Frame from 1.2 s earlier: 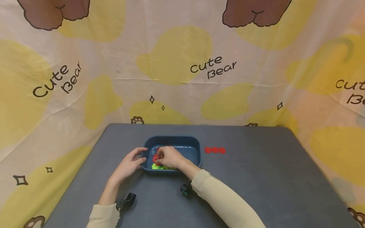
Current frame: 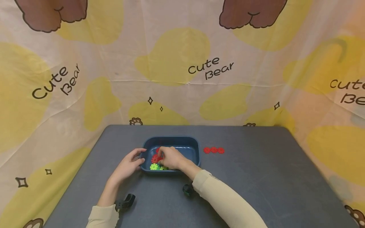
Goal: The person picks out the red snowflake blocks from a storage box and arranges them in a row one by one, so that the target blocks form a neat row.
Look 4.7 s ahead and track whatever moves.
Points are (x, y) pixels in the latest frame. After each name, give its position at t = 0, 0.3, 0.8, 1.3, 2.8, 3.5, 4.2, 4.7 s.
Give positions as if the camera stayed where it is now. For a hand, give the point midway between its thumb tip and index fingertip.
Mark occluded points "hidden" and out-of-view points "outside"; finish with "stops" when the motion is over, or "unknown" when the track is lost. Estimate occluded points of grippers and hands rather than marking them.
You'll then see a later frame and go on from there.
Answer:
red snowflake block: (160, 158) (166, 155) (173, 152) (188, 151) (228, 149) (228, 150) hidden hidden
right hand: (156, 161) (161, 158) (169, 155) (184, 153) (225, 149) (225, 148) (214, 140) (197, 142)

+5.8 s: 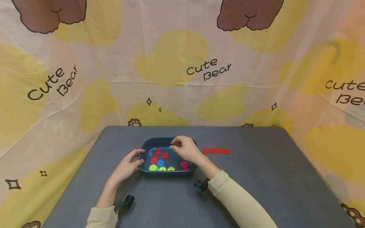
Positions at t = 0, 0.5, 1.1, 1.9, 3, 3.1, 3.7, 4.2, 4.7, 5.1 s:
red snowflake block: (165, 155) (165, 155) (165, 155) (167, 155) (181, 147) (182, 147) (197, 149) (213, 149) (226, 148) (232, 148)
right hand: (168, 147) (161, 149) (161, 154) (163, 157) (177, 149) (179, 149) (194, 151) (210, 151) (223, 148) (229, 148)

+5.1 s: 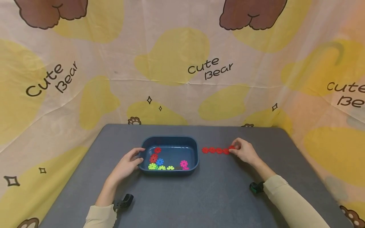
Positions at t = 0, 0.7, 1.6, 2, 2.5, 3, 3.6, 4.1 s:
right hand: (229, 149) (230, 150) (215, 144) (202, 143) (186, 144) (172, 147) (157, 152) (149, 158)

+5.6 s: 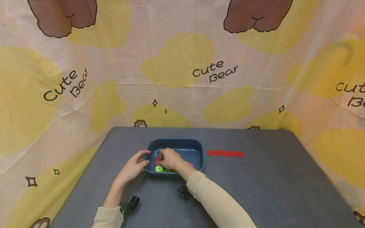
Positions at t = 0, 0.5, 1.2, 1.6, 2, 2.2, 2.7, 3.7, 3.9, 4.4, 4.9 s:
red snowflake block: (159, 161) (158, 161) (159, 162) (163, 159) (170, 155) (173, 154) (190, 152) (237, 151) (242, 151) (247, 153) (246, 154)
right hand: (156, 163) (156, 163) (157, 162) (160, 159) (167, 155) (171, 154) (188, 152) (236, 151) (241, 151) (246, 153) (247, 153)

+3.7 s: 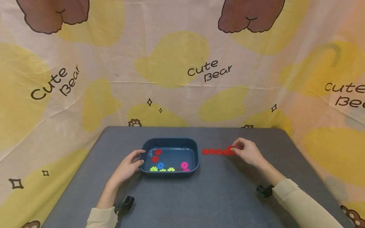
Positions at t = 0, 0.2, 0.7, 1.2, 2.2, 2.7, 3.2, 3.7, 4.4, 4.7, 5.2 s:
red snowflake block: (231, 149) (236, 149) (241, 151) stops
right hand: (230, 150) (235, 149) (240, 151) (241, 151) (217, 146) (196, 145) (179, 146) (162, 150) (152, 155) (152, 156) (152, 160)

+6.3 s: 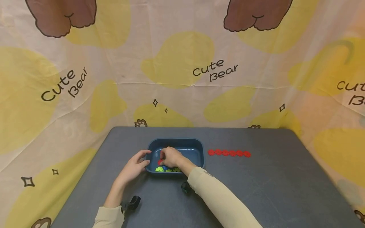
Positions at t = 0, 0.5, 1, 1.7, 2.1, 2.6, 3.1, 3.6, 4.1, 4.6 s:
red snowflake block: (161, 161) (161, 162) (161, 162) (162, 158) (166, 154) (175, 154) (194, 151) (219, 150) (236, 151) (249, 150)
right hand: (158, 163) (158, 164) (158, 163) (158, 159) (162, 155) (172, 155) (192, 153) (217, 151) (234, 151) (247, 149)

